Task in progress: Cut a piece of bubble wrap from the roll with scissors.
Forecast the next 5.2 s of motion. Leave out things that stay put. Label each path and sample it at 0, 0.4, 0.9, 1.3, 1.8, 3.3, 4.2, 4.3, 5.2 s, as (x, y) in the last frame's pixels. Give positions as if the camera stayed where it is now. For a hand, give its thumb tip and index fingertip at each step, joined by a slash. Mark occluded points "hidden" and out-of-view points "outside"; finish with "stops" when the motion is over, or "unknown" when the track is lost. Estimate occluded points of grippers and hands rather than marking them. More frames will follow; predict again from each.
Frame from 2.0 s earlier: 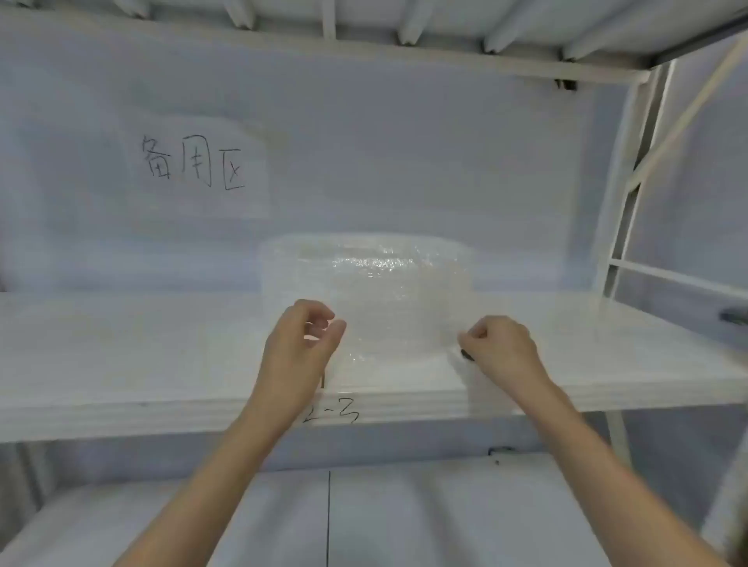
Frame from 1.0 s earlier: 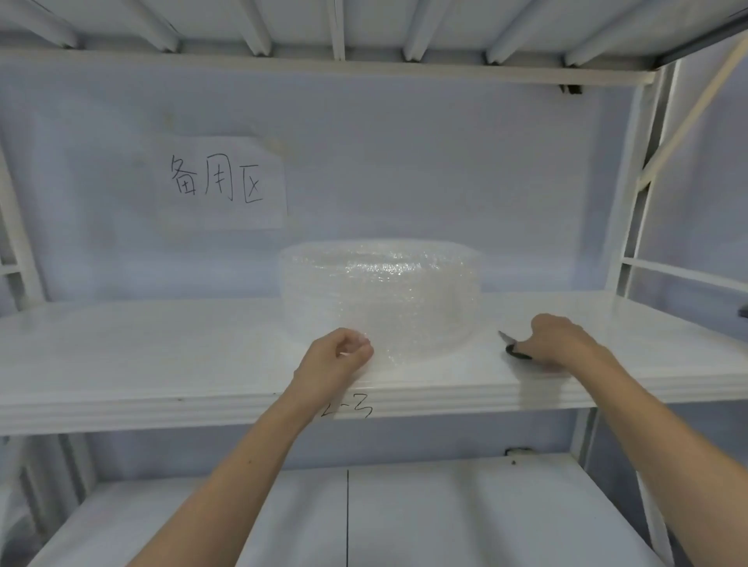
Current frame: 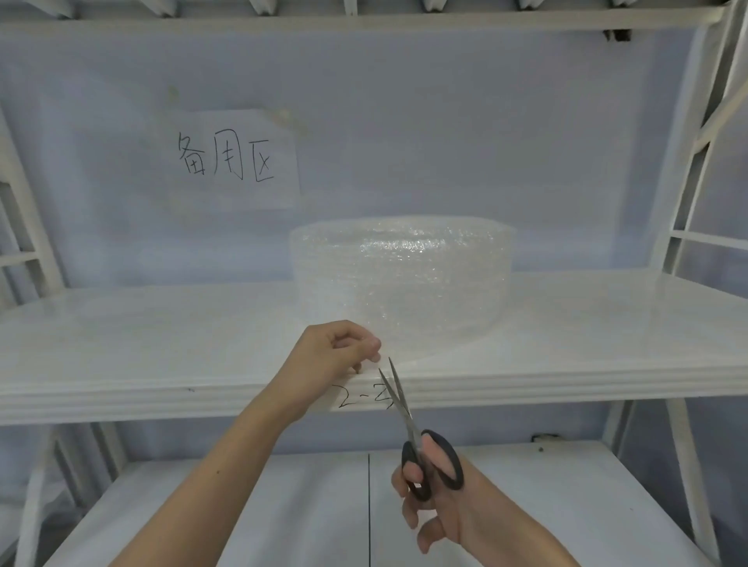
black-handled scissors: (411, 428) (400, 386) (399, 383) (395, 385) (399, 386) (389, 368) (385, 358) (385, 359) (388, 367)
left hand: (376, 340)/(377, 347) (374, 338)/(374, 346) (375, 338)/(372, 348) (377, 340)/(374, 347) (376, 343)/(371, 352) (369, 325)/(372, 346) (373, 335)/(372, 355) (376, 326)/(372, 354) (366, 319)/(369, 337)
right hand: (410, 440)/(413, 486) (396, 386)/(395, 430) (395, 392)/(401, 432) (387, 395)/(403, 434) (395, 386)/(404, 430) (381, 375)/(390, 416) (374, 368)/(389, 409) (376, 371)/(387, 410) (380, 375)/(386, 417)

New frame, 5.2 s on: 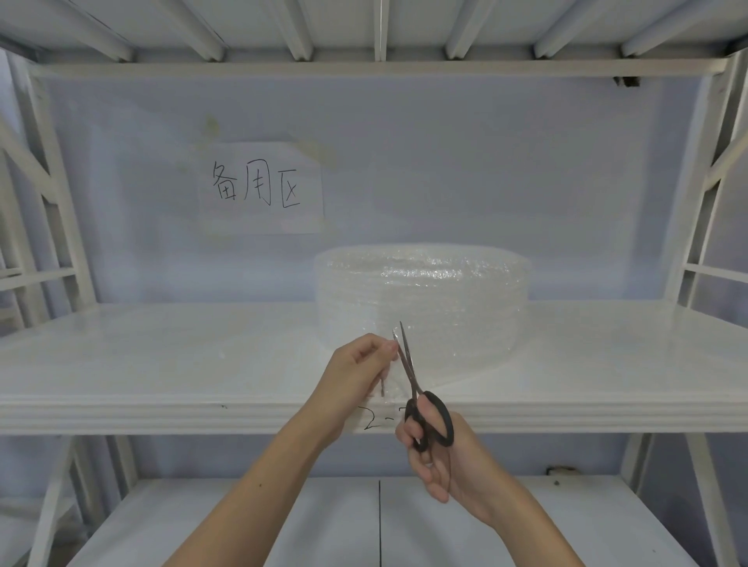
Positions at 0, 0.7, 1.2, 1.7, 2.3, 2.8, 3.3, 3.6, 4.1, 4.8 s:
black-handled scissors: (417, 390) (411, 377) (409, 378) (413, 387) (410, 362) (410, 357) (415, 368) (414, 371) (417, 389) (410, 360)
right hand: (412, 398)/(415, 439) (396, 384)/(407, 426) (393, 394)/(410, 429) (399, 397)/(406, 437) (397, 362)/(408, 414) (398, 361)/(407, 411) (406, 374)/(414, 420) (405, 378)/(415, 421) (406, 396)/(418, 437) (400, 367)/(412, 405)

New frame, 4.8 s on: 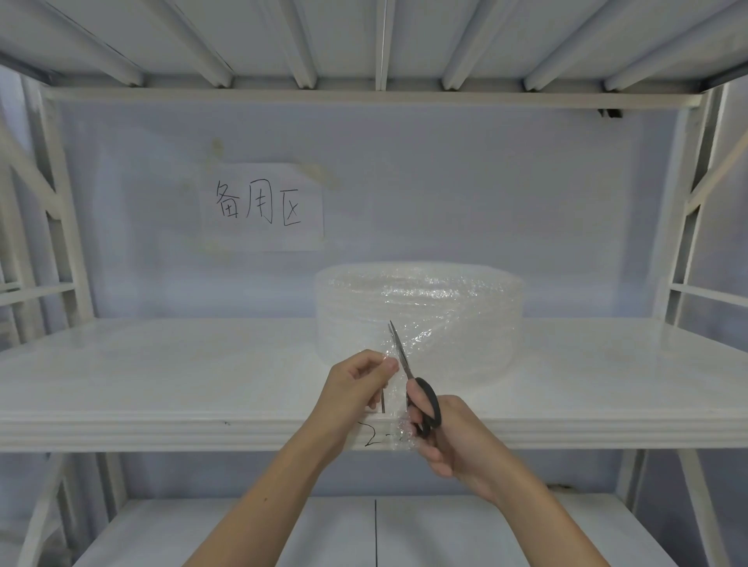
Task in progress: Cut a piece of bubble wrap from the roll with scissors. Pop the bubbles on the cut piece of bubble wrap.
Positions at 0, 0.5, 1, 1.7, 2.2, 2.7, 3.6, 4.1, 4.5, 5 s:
black-handled scissors: (411, 378) (406, 362) (402, 353) (537, 331) (527, 374) stops
small piece of bubble wrap: hidden hidden hidden (376, 367) (375, 349) (309, 320) (248, 367) (248, 378) (253, 378) (257, 375)
left hand: (396, 363)/(396, 375) (394, 364)/(396, 377) (394, 363)/(396, 377) (384, 359)/(388, 368) (379, 351)/(385, 358) (312, 326)/(319, 324) (251, 348)/(257, 334) (253, 360)/(262, 347) (256, 366)/(268, 350) (254, 372)/(272, 357)
right hand: (402, 384)/(413, 421) (396, 368)/(410, 407) (386, 352)/(401, 398) (508, 331)/(506, 363) (538, 368)/(553, 392) (371, 353)/(393, 381) (253, 363)/(250, 369) (255, 360)/(252, 363) (266, 355)/(259, 356) (267, 352)/(259, 355)

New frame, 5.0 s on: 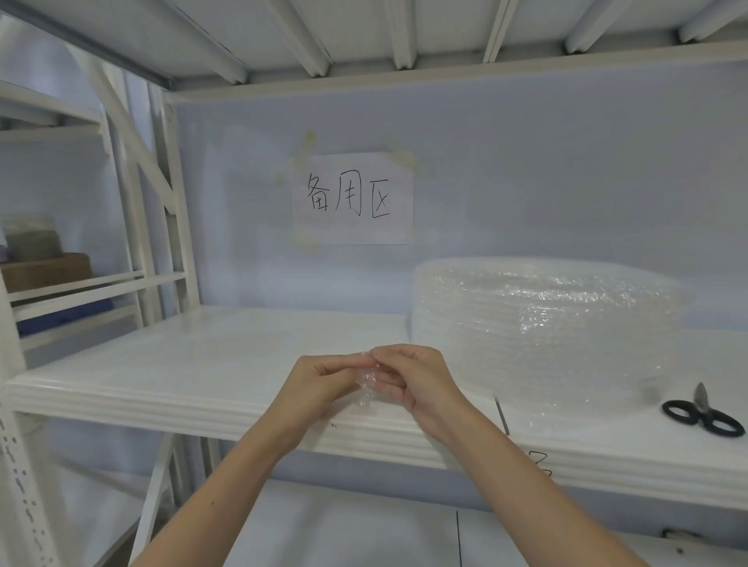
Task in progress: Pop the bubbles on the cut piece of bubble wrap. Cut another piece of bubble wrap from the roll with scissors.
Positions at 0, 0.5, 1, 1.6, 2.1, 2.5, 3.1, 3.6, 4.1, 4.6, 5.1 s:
black-handled scissors: (704, 412) (704, 412) (704, 412) (704, 412) (691, 421) (736, 415) outside (653, 545) (610, 475) (607, 487) (603, 474)
small piece of bubble wrap: (367, 379) (336, 364) (303, 365) (316, 370) (331, 376) stops
left hand: (361, 374)/(380, 360) (330, 369)/(338, 347) (290, 378)/(293, 382) (344, 342)/(351, 347) (548, 387)/(534, 381) (549, 412)/(550, 409) (555, 410)/(551, 417) (555, 415)/(551, 424) (561, 419)/(556, 423) (564, 425)/(555, 436) (575, 439)/(560, 448)
right hand: (374, 354)/(366, 356) (347, 340)/(342, 344) (316, 353)/(315, 363) (524, 376)/(561, 420) (704, 410)/(734, 420) (740, 421)/outside outside (667, 554)/outside (618, 479)/(608, 535) (599, 502)/(624, 553) (591, 481)/(617, 539)

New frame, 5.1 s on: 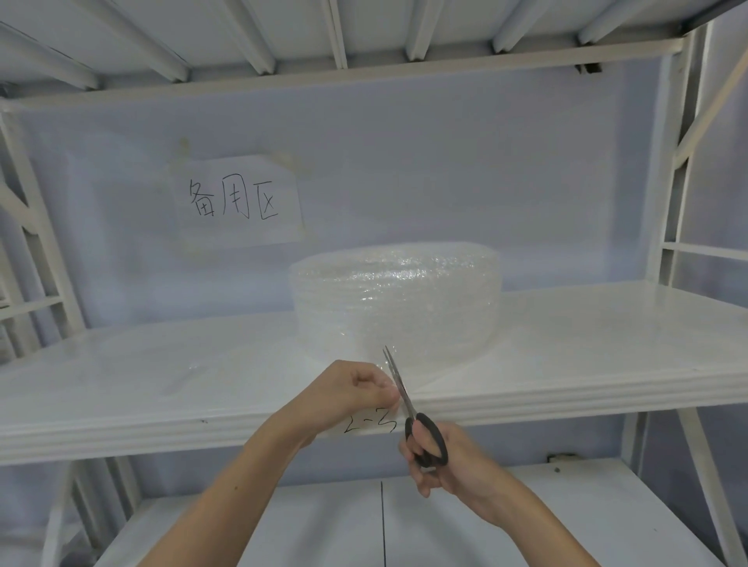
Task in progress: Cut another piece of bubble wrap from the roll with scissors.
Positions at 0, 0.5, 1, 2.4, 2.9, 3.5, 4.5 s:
black-handled scissors: (413, 413) (414, 420) (408, 402) (400, 389) (398, 372) (391, 354) (437, 276)
left hand: (401, 391)/(395, 401) (389, 360)/(391, 385) (392, 365)/(392, 389) (386, 364)/(389, 386) (391, 368)/(392, 394) (395, 369)/(394, 392) (386, 383)/(390, 397)
right hand: (402, 421)/(419, 460) (404, 431)/(417, 467) (392, 415)/(413, 447) (389, 396)/(399, 435) (388, 378)/(400, 422) (376, 364)/(389, 401) (420, 277)/(411, 311)

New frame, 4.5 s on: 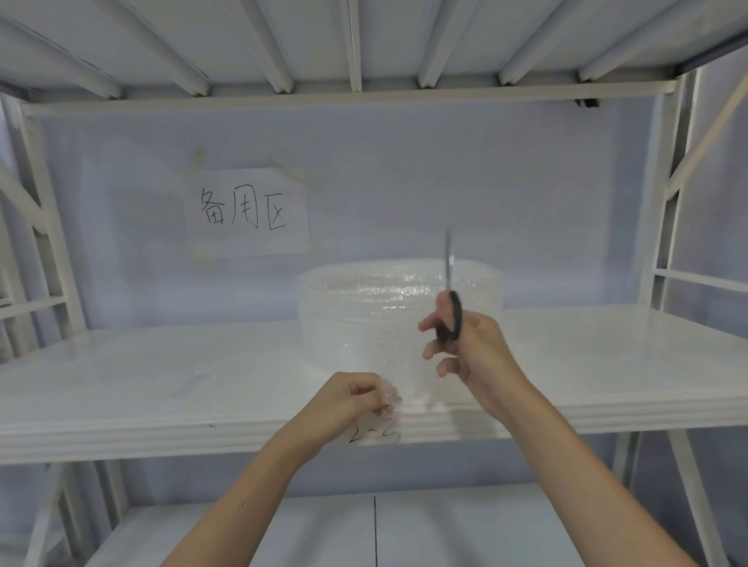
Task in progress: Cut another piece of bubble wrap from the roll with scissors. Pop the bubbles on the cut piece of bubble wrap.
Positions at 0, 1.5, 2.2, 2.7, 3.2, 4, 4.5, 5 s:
black-handled scissors: (449, 293) (512, 370) stops
small piece of bubble wrap: (381, 409) (338, 390) (321, 400) (296, 399) (264, 378) (205, 377) (198, 379) (197, 382)
left hand: (393, 394)/(397, 408) (348, 364)/(343, 363) (310, 363)/(321, 361) (299, 369)/(306, 375) (267, 383)/(266, 368) (152, 364)/(163, 360) (146, 361)/(160, 356) (106, 369)/(119, 365)
right hand: (431, 294)/(421, 326) (332, 382)/(337, 402) (315, 387)/(315, 403) (302, 359)/(303, 368) (271, 357)/(269, 361) (225, 357)/(235, 357) (221, 363)/(232, 364) (215, 363)/(224, 367)

